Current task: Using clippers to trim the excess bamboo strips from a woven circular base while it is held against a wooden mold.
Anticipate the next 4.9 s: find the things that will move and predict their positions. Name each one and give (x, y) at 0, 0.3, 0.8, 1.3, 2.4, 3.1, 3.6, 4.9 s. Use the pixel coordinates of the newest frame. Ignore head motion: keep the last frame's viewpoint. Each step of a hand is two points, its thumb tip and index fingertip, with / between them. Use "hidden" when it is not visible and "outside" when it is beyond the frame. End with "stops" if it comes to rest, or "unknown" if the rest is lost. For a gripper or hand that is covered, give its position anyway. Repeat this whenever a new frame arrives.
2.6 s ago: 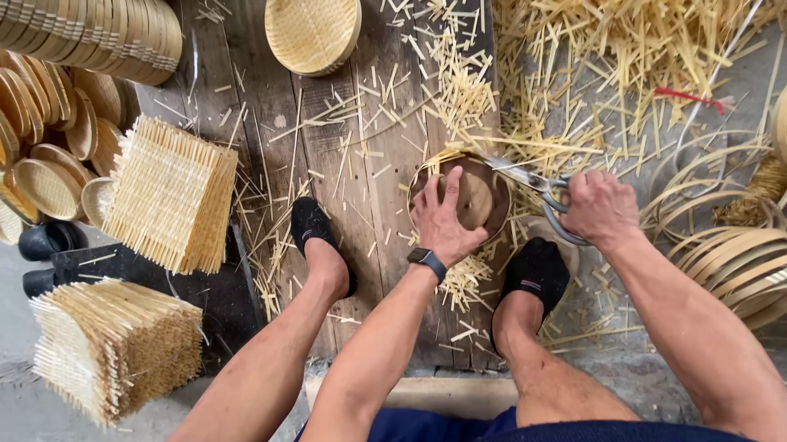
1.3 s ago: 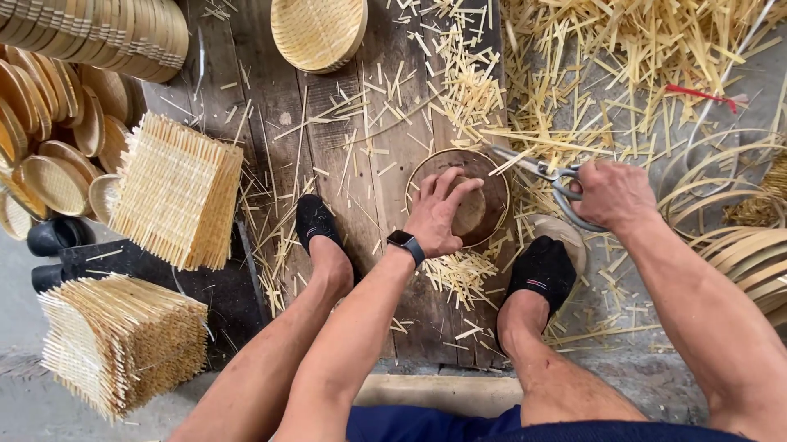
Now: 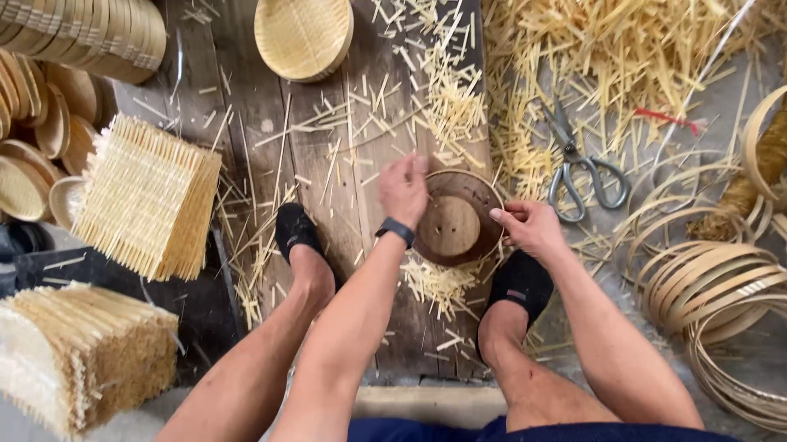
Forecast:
round wooden mold: (453, 219) (454, 218) (455, 209) (486, 224) (532, 226) (536, 227) (454, 202) hidden
round woven bamboo tray: (454, 217) (454, 216) (457, 208) (466, 199) (418, 123) (305, 8) (324, 8) (324, 8)
woven bamboo base: (138, 196) (138, 196) (138, 196) (138, 196) (138, 196) (138, 196) (138, 196) (410, 198)
left hand: (423, 162)/(415, 156) (412, 213)/(409, 206) (430, 229)/(434, 225) (451, 232)/(439, 206) (378, 171)/(400, 161) (337, 71)/(321, 36) (342, 186)/(322, 158) (404, 246)/(418, 231)
right hand: (496, 213)/(504, 209) (497, 222)/(496, 223) (490, 232)/(486, 231) (461, 234)/(500, 192) (548, 247)/(542, 220) (556, 246)/(558, 209) (497, 221)/(493, 212) (521, 189)/(498, 185)

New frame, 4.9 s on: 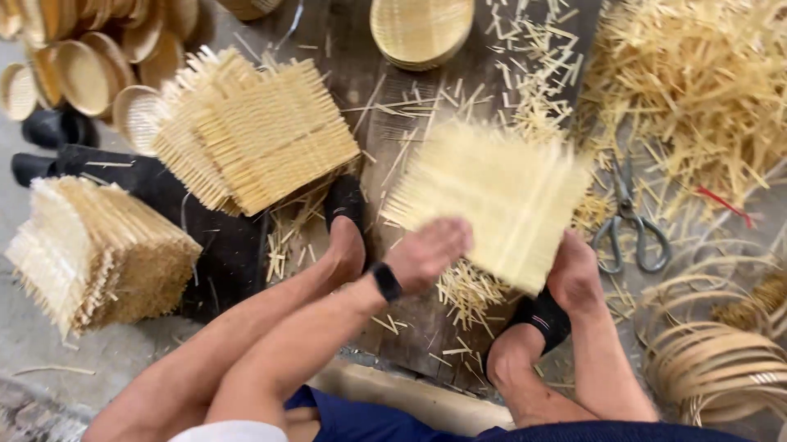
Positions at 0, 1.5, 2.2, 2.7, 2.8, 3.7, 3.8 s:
woven bamboo base: (487, 203) (498, 218) stops
bamboo hoop: hidden outside (617, 304) (558, 336) (565, 323) (516, 241) (517, 235)
left hand: (449, 247)/(470, 237) (435, 172)/(410, 147) (558, 222)/(575, 240) (504, 169)/(511, 242) (504, 166)/(550, 240) (467, 158)/(463, 189) (464, 158)/(458, 185)
right hand: (567, 228)/(544, 219) outside (652, 279)/(714, 216) (542, 254)/(535, 246) (538, 235)/(537, 235) (628, 212)/(618, 263) (621, 210)/(625, 259)

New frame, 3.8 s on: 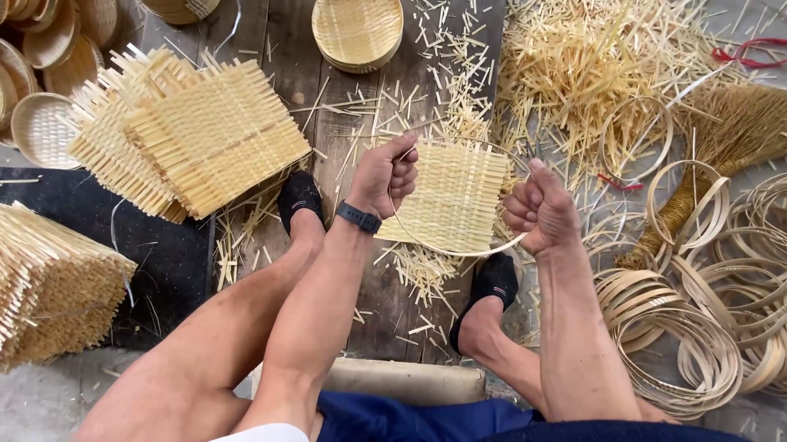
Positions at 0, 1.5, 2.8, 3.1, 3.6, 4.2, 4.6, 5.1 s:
woven bamboo base: (445, 196) (445, 196) (442, 185) (442, 190) (441, 197) (446, 184) (424, 207) (425, 195)
bamboo hoop: (461, 194) (437, 196) (438, 192) (434, 201) (437, 203) (436, 192) (421, 211) (423, 200)
left hand: (409, 133)/(406, 157) (390, 185)/(385, 182) (432, 158)/(436, 154) (434, 159)/(437, 155) (438, 158)/(441, 153) (438, 156)/(436, 159) (425, 171)/(420, 176) (428, 150)/(426, 148)
right hand: (536, 162)/(544, 200) (483, 198)/(486, 195) (395, 246)/(405, 199) (397, 257)/(403, 210) (431, 243)/(428, 240) (404, 237)/(426, 197) (425, 203)/(423, 187) (449, 162)/(444, 164)

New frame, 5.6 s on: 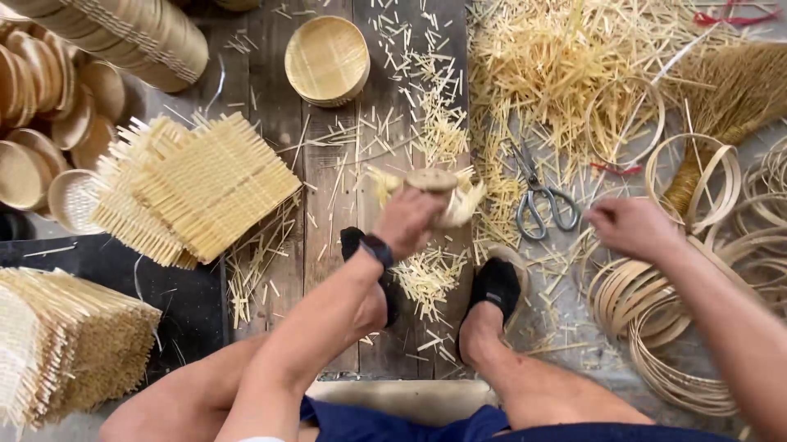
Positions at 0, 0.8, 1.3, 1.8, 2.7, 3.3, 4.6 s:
metal scissors: (536, 190) (529, 233) (492, 206) (496, 200) (492, 202) (495, 204) (493, 210)
round wooden mold: (430, 184) (432, 204) (426, 202) (431, 210) stops
left hand: (433, 221)/(442, 207) (443, 231)/(444, 176) (442, 231)/(423, 176) (431, 242)/(446, 187) (447, 237)/(452, 186) (439, 246)/(441, 185) (458, 234)/(439, 181)
right hand: (588, 217)/(593, 221) (513, 239)/(528, 236) (508, 216)/(520, 220) (500, 212)/(523, 205) (489, 220)/(515, 202) (508, 217)/(522, 215) (505, 221)/(516, 225)

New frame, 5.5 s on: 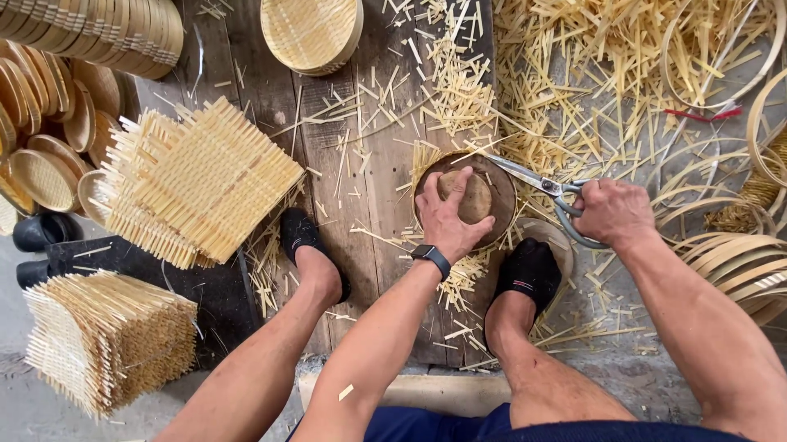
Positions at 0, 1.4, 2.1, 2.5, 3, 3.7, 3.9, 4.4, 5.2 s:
metal scissors: (553, 190) (546, 183) (535, 181) (603, 146) (644, 175) stops
round wooden mold: (465, 200) (460, 201) (463, 207) (464, 208) (470, 213) (472, 191) (471, 184) (521, 197) (614, 222)
woven bamboo base: (464, 200) (458, 201) (462, 207) (464, 208) (470, 214) (473, 195) (470, 185) (508, 171) (442, 205)
bamboo hoop: (464, 200) (458, 201) (462, 207) (464, 208) (470, 214) (473, 195) (470, 185) (508, 171) (442, 205)
left hand: (490, 223)/(470, 169) (480, 229)/(479, 174) (461, 247)/(490, 193) (462, 161)/(457, 151) (487, 162)/(479, 159) (423, 190)/(431, 193) (439, 204)/(446, 206) (484, 193)/(482, 168) (491, 241)/(469, 203)
right hand: (579, 198)/(591, 196) (552, 197)/(588, 182) (555, 198)/(581, 190) (582, 194)/(628, 168) (515, 198)/(520, 201) (515, 202)/(507, 208) (503, 212)/(500, 219) (495, 209)/(534, 177) (573, 228)/(633, 191)

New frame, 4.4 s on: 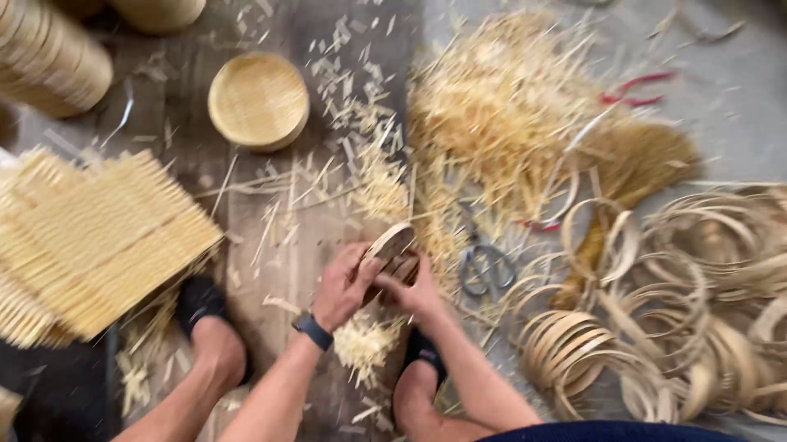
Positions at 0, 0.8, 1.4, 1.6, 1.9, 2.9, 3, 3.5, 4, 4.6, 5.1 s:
round wooden mold: (398, 269) (463, 287) (460, 281) (460, 277) (458, 281) (351, 278) (351, 278) hidden hidden hidden hidden
woven bamboo base: (386, 248) (329, 280) (230, 117) (230, 113) (238, 116) stops
bamboo hoop: (386, 248) (329, 280) (230, 117) (230, 113) (238, 116) stops
square woven bamboo mat: (105, 243) (105, 243) (105, 243) (105, 243) (105, 243) (56, 294) outside (336, 287) (342, 279) stops
bamboo hoop: hidden hidden hidden hidden hidden hidden hidden hidden hidden (578, 187) (393, 320)
left hand: (374, 263)/(370, 244) (376, 308)/(357, 275) (239, 171)/(248, 156) (241, 164)/(248, 149) (274, 169)/(261, 146) (122, 294)/(106, 278) (26, 271)/(26, 259) (348, 345)/(344, 318) (304, 287)/(298, 278) (299, 261)/(275, 242) (349, 269)/(363, 272)
right hand: (379, 279)/(406, 253) (437, 293)/(472, 263) (436, 290)/(473, 257) (436, 289)/(473, 255) (440, 290)/(476, 257) (402, 305)/(399, 303) (405, 304)/(401, 302) (385, 285)/(388, 276) (398, 278)/(409, 264) (568, 245)/(558, 243) (375, 333)/(382, 289)

